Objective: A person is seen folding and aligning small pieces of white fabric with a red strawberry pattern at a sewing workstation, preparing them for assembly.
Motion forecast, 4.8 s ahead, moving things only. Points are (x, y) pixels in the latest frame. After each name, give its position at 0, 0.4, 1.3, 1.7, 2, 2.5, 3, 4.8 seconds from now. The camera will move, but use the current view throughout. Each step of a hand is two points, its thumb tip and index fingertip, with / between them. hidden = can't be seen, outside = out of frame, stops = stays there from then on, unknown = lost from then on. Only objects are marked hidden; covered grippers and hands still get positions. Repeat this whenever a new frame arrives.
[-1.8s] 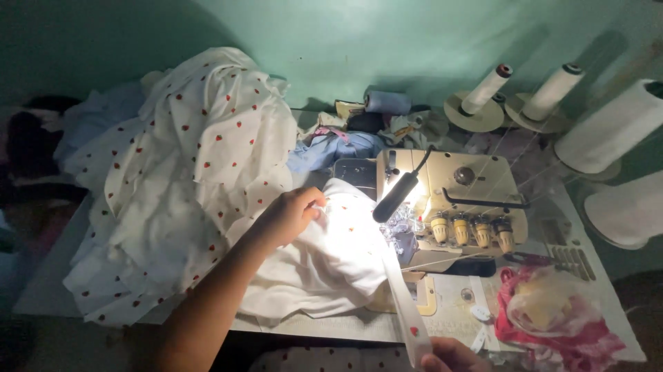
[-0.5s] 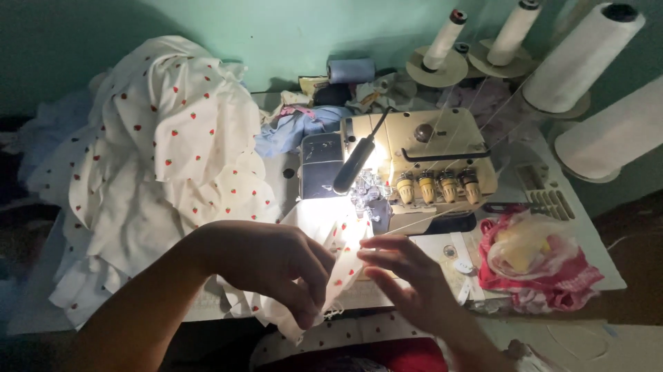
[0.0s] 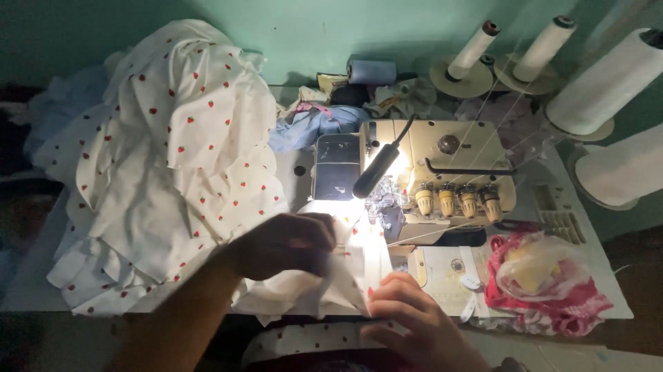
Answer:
white strawberry-print shirt: (326, 277) (325, 281) (316, 271) (306, 261) (305, 269) (329, 294) (306, 255) (327, 284)
left hand: (325, 266)/(328, 261) (352, 260)/(345, 261) (352, 248)/(345, 245) outside/(293, 367) outside/(304, 367) (280, 285)/(287, 271) (346, 324)/(361, 319) (280, 293)/(276, 273)
right hand: (362, 338)/(368, 315) (372, 327)/(381, 325) (367, 317)/(378, 308) (346, 352)/(351, 335) (321, 363)/(323, 357) outside (355, 342)/(361, 343) (407, 363)/outside

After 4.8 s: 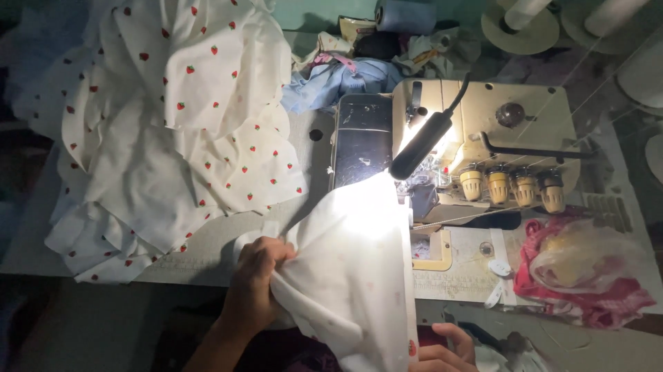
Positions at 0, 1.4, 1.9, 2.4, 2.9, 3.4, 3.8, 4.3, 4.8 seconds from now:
white strawberry-print shirt: (347, 269) (328, 199) (322, 226) (329, 218) (331, 216) (317, 229) (327, 206) (346, 210) (347, 218)
left hand: (296, 278)/(291, 256) (272, 229)/(276, 209) (287, 210)/(293, 212) (292, 302)/(300, 313) (293, 305)/(299, 324) (377, 269)/(370, 257) (384, 258)/(375, 250) (354, 287)/(343, 284) (376, 259)/(381, 252)
right hand: (431, 357)/(410, 367) (419, 241)/(410, 226) (421, 219)/(403, 210) (364, 270)/(351, 256) (367, 312)/(359, 298) (415, 321)/(410, 332) (418, 294)/(416, 288) (404, 264)/(399, 250) (417, 345)/(399, 335)

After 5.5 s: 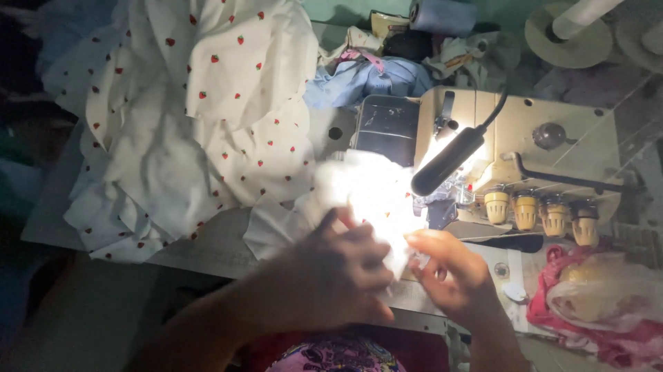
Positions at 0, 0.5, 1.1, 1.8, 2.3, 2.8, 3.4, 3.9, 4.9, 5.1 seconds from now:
white strawberry-print shirt: (347, 196) (340, 192) (342, 211) (332, 226) (336, 269) (288, 272) outside outside outside outside
left hand: (394, 316)/(370, 279) (387, 226)/(385, 240) (395, 255)/(405, 241) (360, 271)/(376, 244) (294, 247)/(288, 207) (276, 265)/(269, 256) outside outside unknown
right hand: (424, 263)/(412, 251) (419, 256)/(412, 250) (416, 299)/(413, 296) (423, 275)/(411, 269) (442, 287)/(451, 274) (354, 296)/(352, 292) (357, 326)/(361, 320) outside outside outside

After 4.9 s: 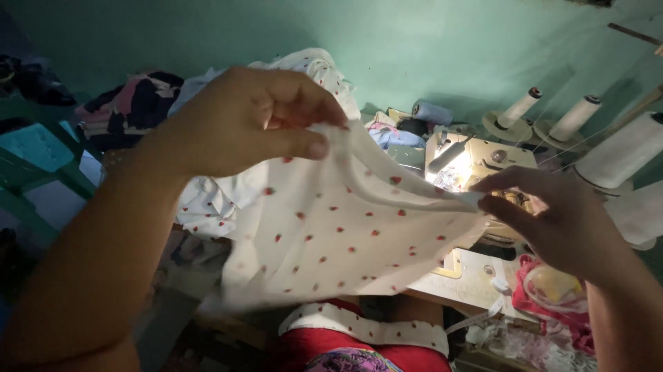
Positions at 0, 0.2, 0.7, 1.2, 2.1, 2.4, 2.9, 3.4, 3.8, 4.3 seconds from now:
white strawberry-print shirt: (342, 222) (365, 227) (386, 271) (363, 275) (379, 268) (363, 252) (358, 245) (356, 251) (352, 256) (347, 266)
left hand: (328, 149)/(333, 119) (325, 112)/(348, 93) (294, 227)/(311, 218) (348, 222)/(349, 214) (393, 248)/(394, 232) (351, 228)/(352, 219) (335, 217)/(348, 212) (331, 202)/(337, 191) (325, 215)/(331, 214) (307, 236)/(323, 236)
right hand: (487, 202)/(478, 190) (506, 195)/(488, 178) (508, 263)/(512, 287) (418, 251)/(425, 248) (423, 244)/(430, 233) (394, 277)/(394, 249) (413, 261)/(410, 242) (426, 245)/(424, 238) (417, 251)/(417, 246) (404, 276)/(402, 270)

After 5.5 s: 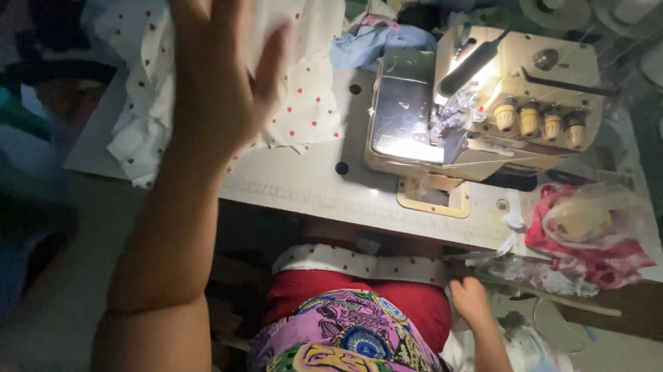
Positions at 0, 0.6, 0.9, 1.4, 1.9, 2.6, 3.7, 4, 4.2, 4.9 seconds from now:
strawberry-print fabric strip: (363, 265) (371, 273) (365, 271) (355, 284) (392, 277) (435, 165) (459, 119) (403, 99) (438, 190) (498, 265)
right hand: (454, 283)/(459, 293) (474, 289)/(474, 296) (485, 295)/(483, 292) (381, 282)/(370, 287) (406, 287)/(404, 276) (468, 161)/(461, 167) (483, 118)/(476, 143) (461, 136)/(456, 145) (444, 150)/(435, 164) (538, 265)/(536, 257)

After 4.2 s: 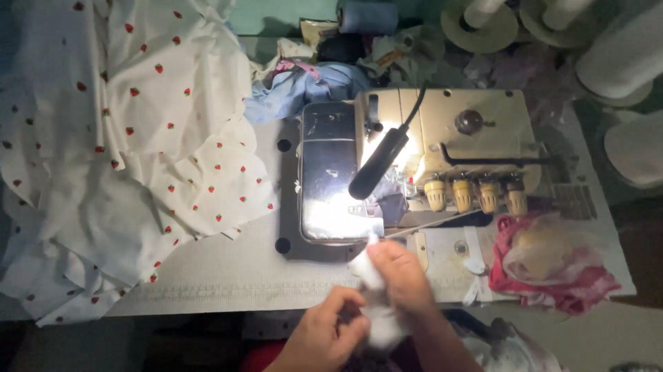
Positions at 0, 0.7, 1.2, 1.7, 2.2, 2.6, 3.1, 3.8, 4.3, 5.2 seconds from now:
strawberry-print fabric strip: (375, 300) (458, 368) outside outside hidden hidden hidden hidden hidden hidden
white strawberry-print garment piece: hidden hidden hidden hidden (170, 281) (189, 261) (248, 242) (238, 265) (258, 247) (259, 256)
left hand: (353, 311)/(352, 309) (425, 356)/(424, 326) outside outside (308, 228)/(313, 192) (276, 213)/(308, 169) (333, 195)/(344, 178) (284, 280)/(279, 265) (360, 348)/(358, 294) (338, 340)/(329, 339)
right hand: (374, 249)/(368, 264) (498, 367)/(495, 354) outside unknown

